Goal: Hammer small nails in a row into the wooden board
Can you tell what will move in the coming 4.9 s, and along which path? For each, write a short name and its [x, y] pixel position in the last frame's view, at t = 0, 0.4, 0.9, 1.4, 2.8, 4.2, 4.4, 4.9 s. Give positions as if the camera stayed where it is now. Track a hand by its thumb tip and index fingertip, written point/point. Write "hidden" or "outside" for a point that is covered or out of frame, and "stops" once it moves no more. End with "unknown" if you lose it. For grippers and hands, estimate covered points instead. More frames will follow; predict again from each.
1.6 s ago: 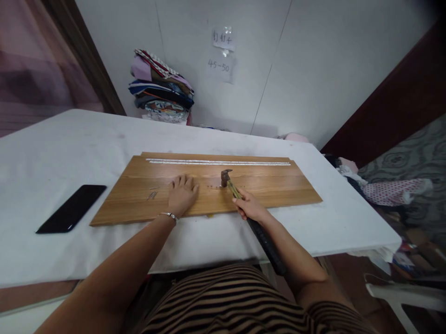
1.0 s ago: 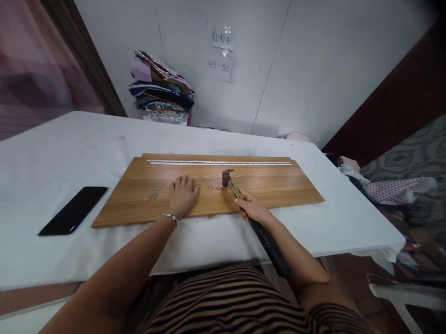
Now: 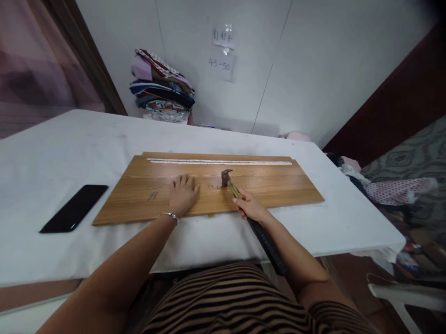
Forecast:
claw hammer with yellow and black handle: [245, 212] [246, 213] [245, 213] [245, 212] [244, 213] hidden [171, 226] [189, 219]
right hand: [229, 200]/[229, 187] [230, 200]/[230, 187] [228, 199]/[228, 187] [229, 199]/[229, 186] [228, 199]/[229, 186] [242, 186]/[237, 183] [259, 172]/[258, 170] [256, 175]/[258, 173]

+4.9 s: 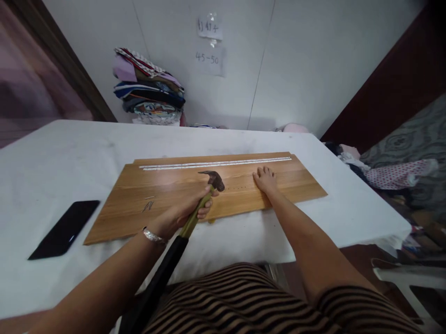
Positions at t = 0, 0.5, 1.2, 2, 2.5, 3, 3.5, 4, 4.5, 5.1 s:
claw hammer with yellow and black handle: [187, 229] [195, 218] [193, 217] [191, 220] [196, 217] stops
left hand: [214, 185]/[215, 195] [219, 182]/[218, 191] [214, 177]/[217, 188] [216, 182]/[216, 192] [220, 181]/[219, 191] [223, 183]/[220, 192] [222, 183]/[220, 191] stops

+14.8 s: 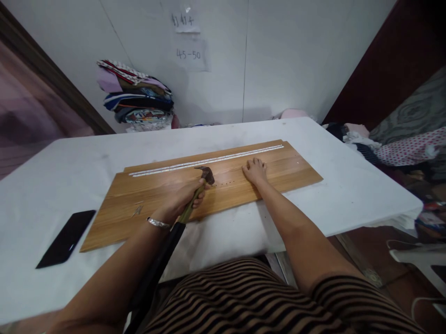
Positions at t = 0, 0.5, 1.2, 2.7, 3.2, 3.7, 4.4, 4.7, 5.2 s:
claw hammer with yellow and black handle: [185, 215] [185, 216] [184, 216] [182, 214] [193, 192] [239, 200] [238, 217] [234, 216] [233, 214]
left hand: [205, 180]/[207, 188] [206, 180]/[206, 189] [205, 180]/[207, 189] [203, 176]/[204, 185] [190, 149]/[193, 157] unknown
right hand: [244, 166]/[246, 165] [244, 166]/[246, 165] [244, 166]/[247, 165] [244, 166]/[246, 165] [237, 165]/[237, 163] [217, 188]/[222, 189] [213, 203]/[223, 201] [210, 204]/[218, 200] [210, 202]/[218, 198]

